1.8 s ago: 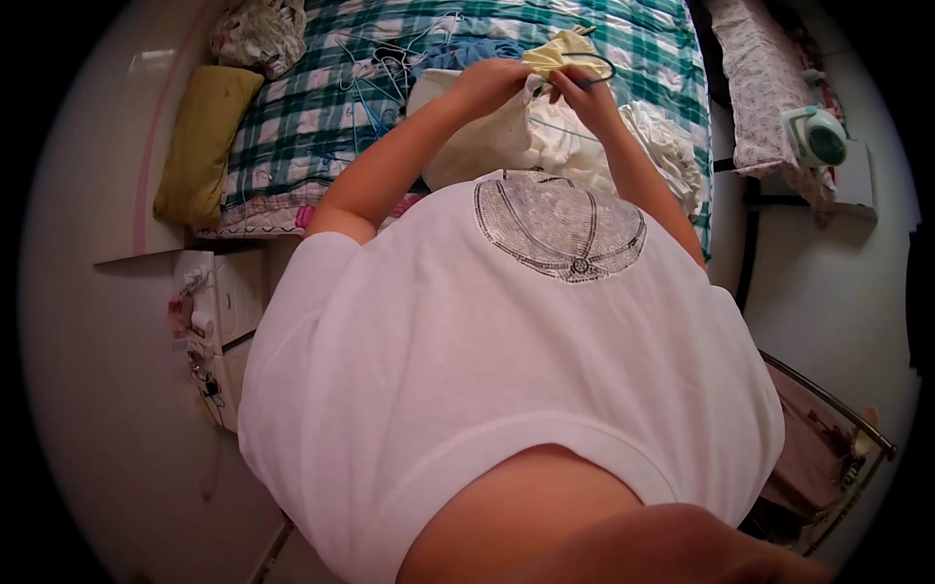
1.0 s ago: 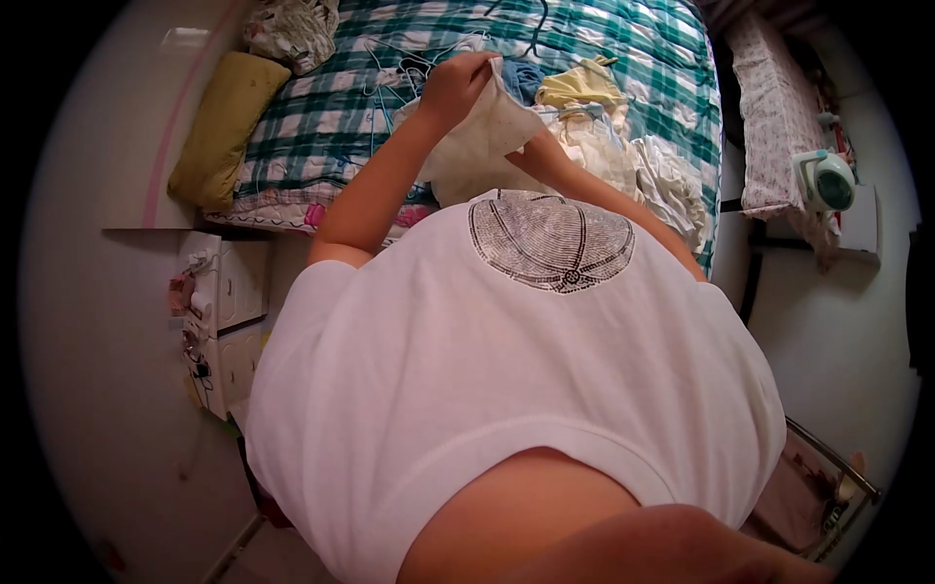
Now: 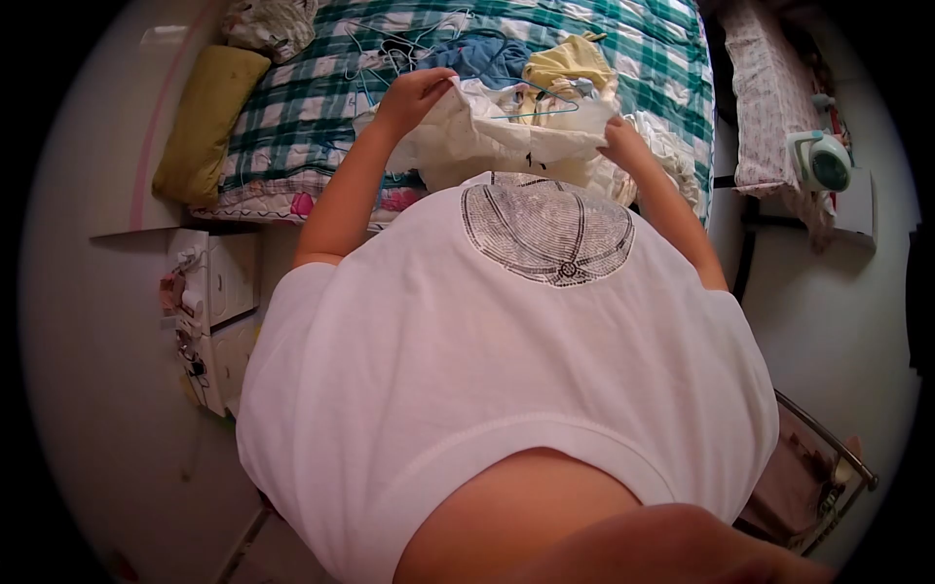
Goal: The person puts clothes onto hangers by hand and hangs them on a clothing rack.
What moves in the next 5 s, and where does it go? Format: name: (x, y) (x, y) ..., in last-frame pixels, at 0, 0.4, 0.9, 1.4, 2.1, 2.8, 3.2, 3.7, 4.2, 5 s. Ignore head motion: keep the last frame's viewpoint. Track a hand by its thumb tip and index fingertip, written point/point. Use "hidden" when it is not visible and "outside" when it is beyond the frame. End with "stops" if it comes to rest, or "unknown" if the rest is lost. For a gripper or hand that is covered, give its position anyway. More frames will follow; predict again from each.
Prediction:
cream white shirt: (500, 146) (513, 152) (530, 148) (527, 142) (525, 153) (539, 150) (536, 159) (537, 148) (555, 145) (567, 144)
teal clothes hanger: (529, 111) (540, 99) (560, 93) (555, 91) (552, 71) (588, 69) (572, 98) (591, 99) (616, 94) (626, 93)
left hand: (451, 84)/(455, 76) (506, 97)/(509, 88) (504, 84)/(505, 79) (492, 87)/(492, 81) (541, 98)/(537, 68) (552, 114)/(552, 93) (539, 101)/(543, 94) (530, 115)/(539, 108) (544, 124)/(556, 123) (538, 147)/(546, 141)
right hand: (601, 148)/(605, 138) (584, 126)/(588, 110) (594, 101)/(627, 78) (596, 88)/(599, 82) (535, 70)/(541, 68) (575, 63)/(569, 55) (545, 107)/(548, 93) (570, 102)/(569, 87) (591, 95)/(588, 81) (601, 93)/(599, 79)

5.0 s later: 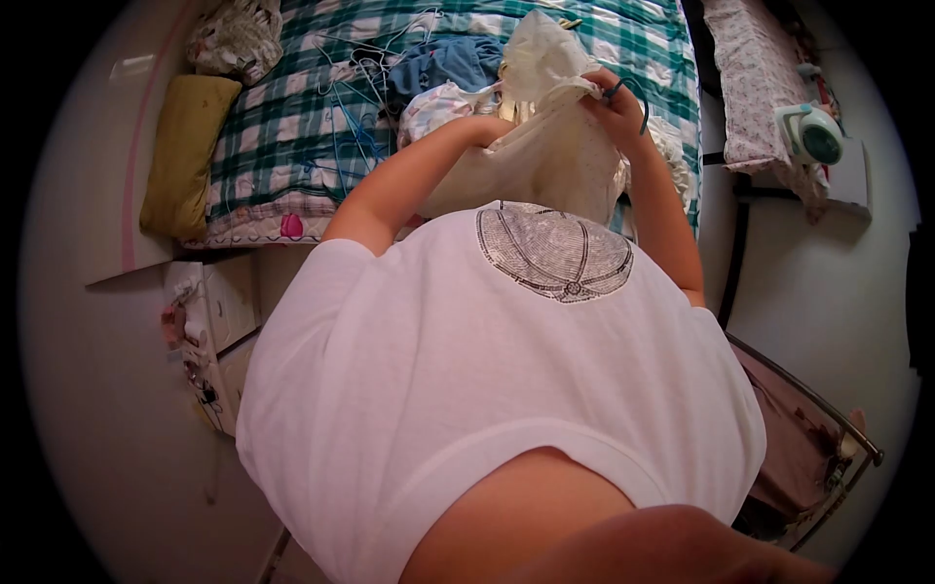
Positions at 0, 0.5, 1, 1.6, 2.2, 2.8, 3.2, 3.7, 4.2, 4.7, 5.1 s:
cream white shirt: (549, 152) (529, 140) (534, 150) (512, 172) (514, 173) (527, 166) (528, 166) (529, 159) (528, 156) (531, 154) (526, 166)
teal clothes hanger: (608, 96) (643, 109) (611, 105) (534, 119) (540, 128) (574, 111) (576, 112) (589, 118) (600, 112) (635, 105) (580, 103)
left hand: (521, 155)/(529, 146) (463, 64)/(472, 64) (509, 89)/(511, 93) (533, 83)/(535, 107) (533, 100)/(530, 103) (533, 122)/(526, 115) (525, 130)/(519, 125) (506, 125)/(500, 119) (514, 114)/(512, 104) (504, 127)/(500, 113) (544, 99)/(548, 73)
right hand: (582, 98)/(579, 83) (617, 105)/(618, 94) (576, 104)/(578, 97) (516, 131)/(529, 124) (527, 138)/(525, 132) (549, 113)/(545, 119) (553, 121)/(557, 129) (566, 119)/(568, 129) (573, 115)/(580, 112) (611, 104)/(606, 95) (561, 111)/(552, 104)

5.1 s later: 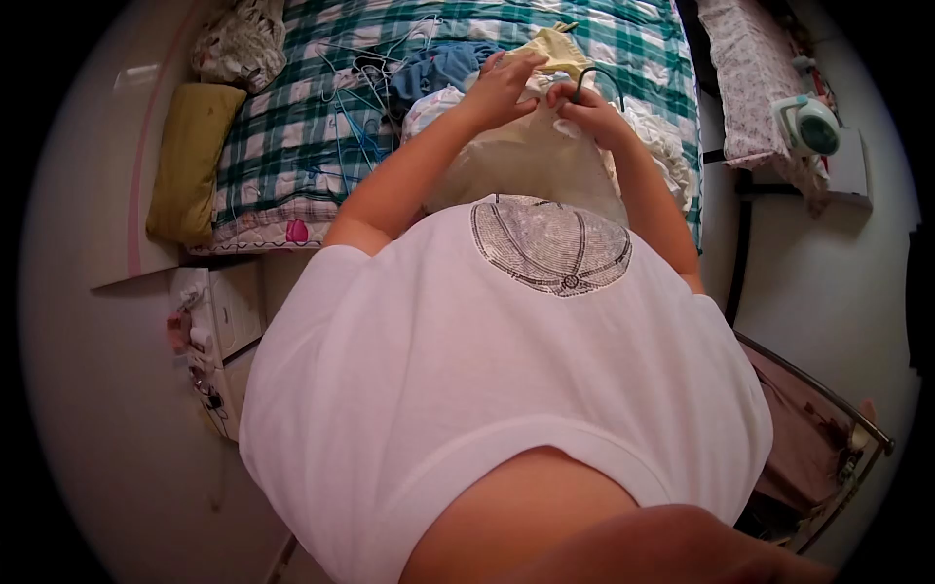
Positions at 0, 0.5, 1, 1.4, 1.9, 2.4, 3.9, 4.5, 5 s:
cream white shirt: (526, 161) (522, 151) (521, 142) (521, 144) (518, 146) (518, 153) (569, 139) (526, 149) (522, 159)
teal clothes hanger: (576, 98) (539, 76) (534, 69) (541, 72) (544, 72) (564, 85) (670, 88) (584, 96) (565, 106)
left hand: (541, 96)/(544, 70) (499, 84)/(504, 80) (482, 72)/(490, 63) (493, 75)/(497, 67) (488, 70)/(491, 64) (512, 88)/(519, 82) (500, 141)/(497, 128) (525, 106)/(526, 94) (534, 107)/(529, 100)
right hand: (558, 106)/(549, 100) (579, 117)/(585, 102) (609, 117)/(609, 105) (606, 106)/(603, 90) (590, 103)/(592, 83) (547, 105)/(544, 75) (651, 81)/(643, 72) (556, 100)/(564, 100) (537, 118)/(541, 112)

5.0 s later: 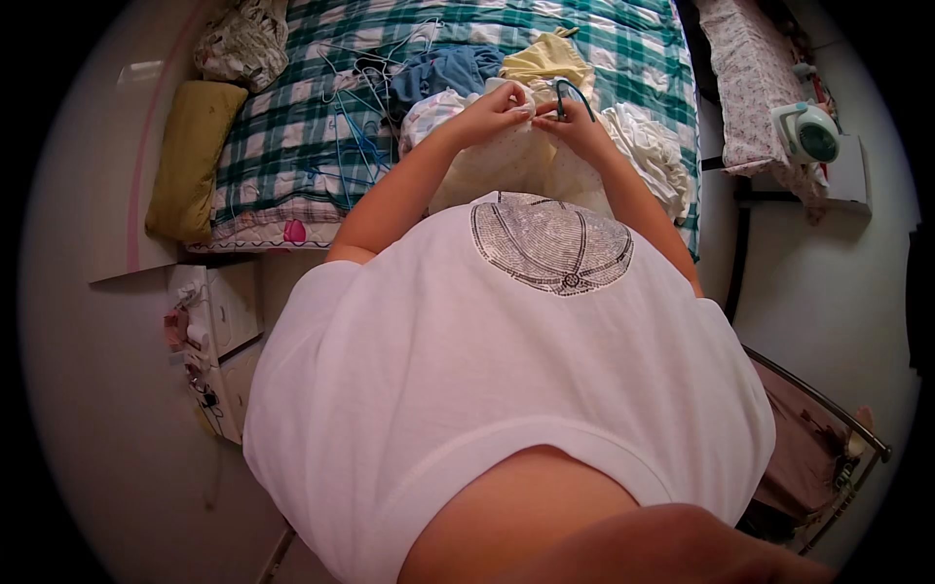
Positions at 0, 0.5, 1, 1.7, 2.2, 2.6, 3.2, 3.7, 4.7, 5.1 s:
cream white shirt: (517, 164) (517, 171) (522, 177) (527, 165) (535, 156) (534, 162) (538, 158) (549, 154) (532, 157) (523, 158)
teal clothes hanger: (561, 111) (555, 126) (556, 125) (617, 129) (611, 120) (574, 113) (585, 113) (605, 107) (562, 103) (555, 98)
left hand: (530, 112)/(525, 104) (526, 135)/(523, 125) (520, 151)/(513, 142) (471, 135)/(457, 133) (497, 130)/(490, 116) (545, 130)/(527, 120) (539, 131)/(523, 126) (538, 136)/(519, 128) (521, 84)/(525, 94) (526, 86)/(524, 94)
right hand: (533, 122)/(538, 117) (535, 137)/(539, 132) (532, 138)/(535, 136) (599, 134)/(604, 135) (588, 121)/(592, 122) (550, 121)/(556, 119) (563, 118)/(570, 114) (580, 106)/(582, 108) (581, 113)/(586, 105) (555, 123)/(568, 107)

